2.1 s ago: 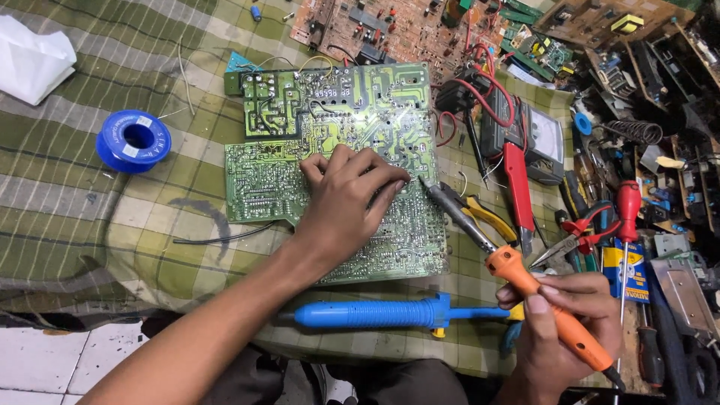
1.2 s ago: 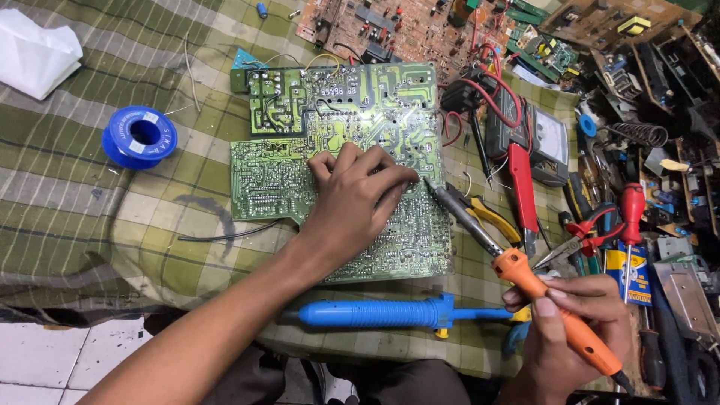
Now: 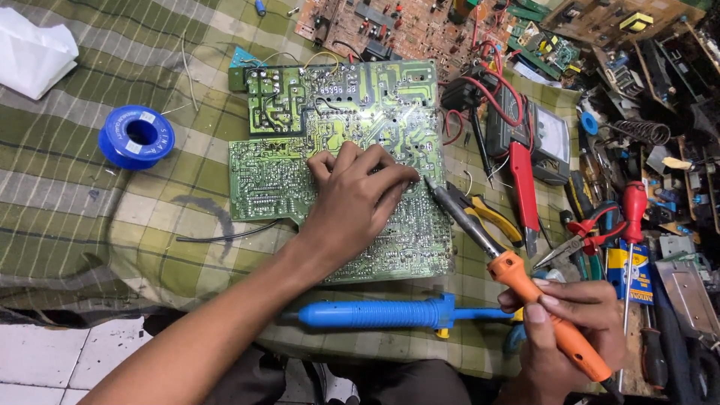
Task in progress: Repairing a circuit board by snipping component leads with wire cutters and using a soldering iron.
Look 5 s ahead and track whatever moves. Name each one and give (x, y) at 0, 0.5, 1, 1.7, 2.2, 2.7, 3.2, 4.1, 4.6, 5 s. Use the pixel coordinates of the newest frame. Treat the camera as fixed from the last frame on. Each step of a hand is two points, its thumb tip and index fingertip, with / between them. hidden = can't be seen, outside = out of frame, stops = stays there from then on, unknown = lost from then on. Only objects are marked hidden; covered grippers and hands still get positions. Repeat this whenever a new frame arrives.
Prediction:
orange-handled soldering iron: (518, 278) (514, 283) (521, 282) (548, 280) (563, 282) (544, 281) (524, 278) (593, 302) (628, 337) (607, 321)
blue solder wire spool: (136, 137) (136, 137) (136, 137) (136, 137) (136, 137) (136, 137) (136, 137) (139, 146) (330, 252) (456, 384)
left hand: (407, 193)/(417, 179) (407, 194)/(417, 181) (408, 194)/(419, 182) (406, 192)/(416, 180) (404, 190)/(415, 180) (410, 191)/(418, 181) (411, 192)/(417, 179) (173, 157)/(134, 108) (355, 298)/(352, 227) outside/(468, 340)
right hand: (537, 302)/(548, 306) (530, 305)/(544, 311) (541, 307)/(555, 311) (576, 308)/(588, 315) (589, 308)/(599, 315) (568, 306)/(580, 313) (547, 301)/(559, 306) (617, 332)/(627, 333) outside/(614, 393) (536, 386)/(545, 378)

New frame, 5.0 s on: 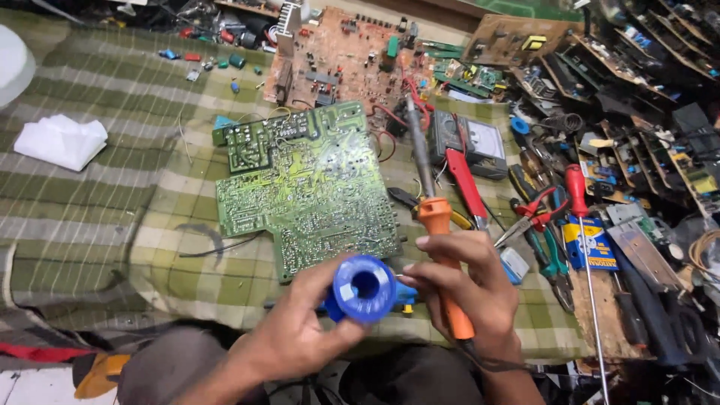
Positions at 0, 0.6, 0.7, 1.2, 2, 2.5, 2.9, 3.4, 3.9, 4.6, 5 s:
orange-handled soldering iron: (436, 220) (464, 241) (458, 242) (438, 240) stops
blue solder wire spool: (361, 290) (327, 179) (327, 178) (320, 163) (322, 168) (325, 169) (327, 172) (105, 146) (100, 157) stops
left hand: (366, 320)/(371, 264) (329, 202)/(332, 178) (327, 197)/(333, 163) (311, 169)/(313, 145) (308, 179)/(320, 159) (314, 182)/(324, 159) (320, 186)/(328, 161) (122, 154)/(95, 139) (277, 184)/(254, 149) (351, 196)/(349, 181) (350, 196)/(346, 181)
right hand: (404, 274)/(407, 266) (479, 261)/(491, 261) (475, 260)/(486, 263) (452, 253)/(463, 255) (451, 251)/(462, 255) (449, 251)/(459, 256) (446, 251)/(457, 257) (448, 255)/(459, 259) (452, 252)/(461, 259) (458, 254)/(468, 259) (452, 252)/(464, 257)

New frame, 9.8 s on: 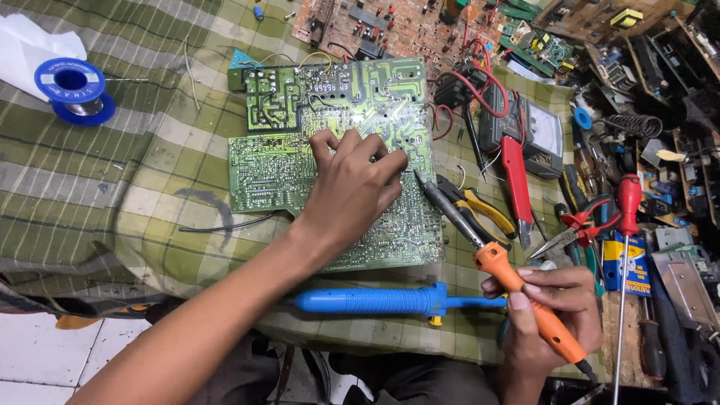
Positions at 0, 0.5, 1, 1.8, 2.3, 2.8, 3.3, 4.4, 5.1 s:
orange-handled soldering iron: (501, 268) (500, 266) (499, 270) (534, 276) (533, 275) (533, 275) (535, 277) (538, 279) (550, 284)
right hand: (519, 291)/(532, 296) (518, 288)/(531, 294) (517, 291)/(529, 299) (557, 304)/(570, 315) (560, 306)/(570, 314) (560, 306)/(570, 314) (563, 306)/(575, 314) (567, 311)/(577, 316) (580, 317)/(590, 325)

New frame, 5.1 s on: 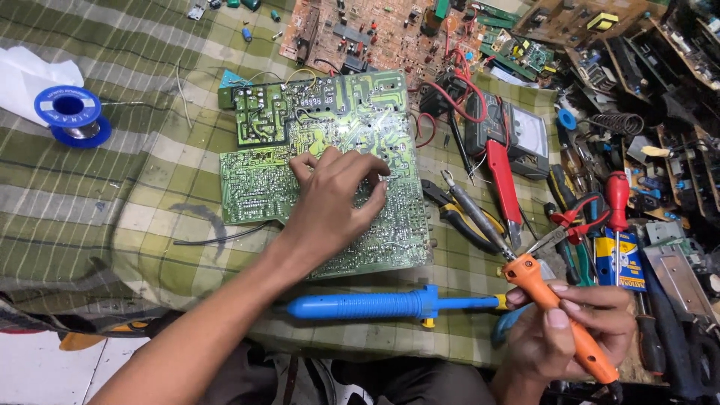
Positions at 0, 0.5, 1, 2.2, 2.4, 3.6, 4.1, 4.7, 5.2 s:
orange-handled soldering iron: (531, 280) (592, 292) (553, 287) (482, 262) (482, 261) (480, 263) (480, 263) (481, 263) (503, 274)
left hand: (388, 188)/(389, 174) (388, 197)/(390, 182) (396, 189)/(395, 178) (390, 182)/(383, 153) (389, 183)/(382, 139) stops
right hand: (559, 310)/(570, 318) (621, 327)/(629, 335) (570, 311)/(575, 313) (506, 283)/(518, 288) (503, 281)/(516, 289) (503, 286)/(515, 293) (503, 286)/(512, 292) (504, 287)/(516, 294) (535, 306)/(544, 311)

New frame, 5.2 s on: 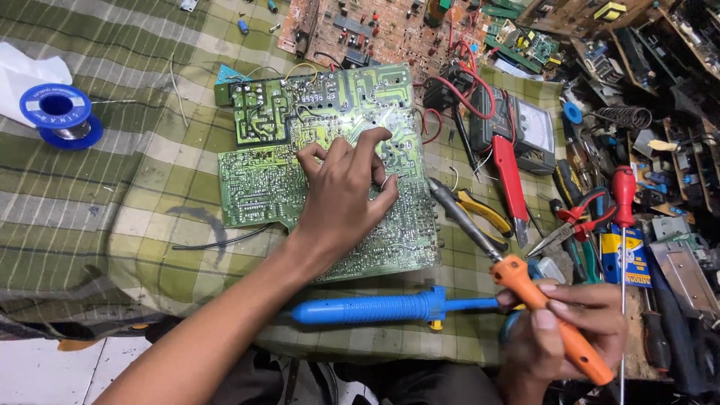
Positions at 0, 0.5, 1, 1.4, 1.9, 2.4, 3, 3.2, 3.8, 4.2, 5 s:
orange-handled soldering iron: (519, 280) (544, 291) (542, 290) (684, 264) outside outside (683, 124) (656, 111) (677, 125) stops
yellow and black wire cutters: (470, 207) (470, 207) (470, 207) (470, 207) (470, 207) (470, 207) (470, 207) (470, 207) (470, 207) (470, 207) (485, 191)
left hand: (395, 182)/(389, 139) (396, 182)/(391, 141) (398, 184)/(389, 142) (385, 187)/(374, 156) (384, 203)/(384, 184) (390, 206)/(388, 181) (394, 201)/(390, 182) (389, 199)/(386, 178) (382, 188)/(382, 180) (392, 198)/(390, 191) (381, 188)/(384, 175)
right hand: (551, 312)/(560, 316) (575, 325)/(585, 329) (571, 323)/(582, 330) (719, 294)/outside outside outside outside (675, 100)/(684, 99) (479, 214)/(492, 190) (464, 190)/(471, 178) (519, 192)/(506, 180)

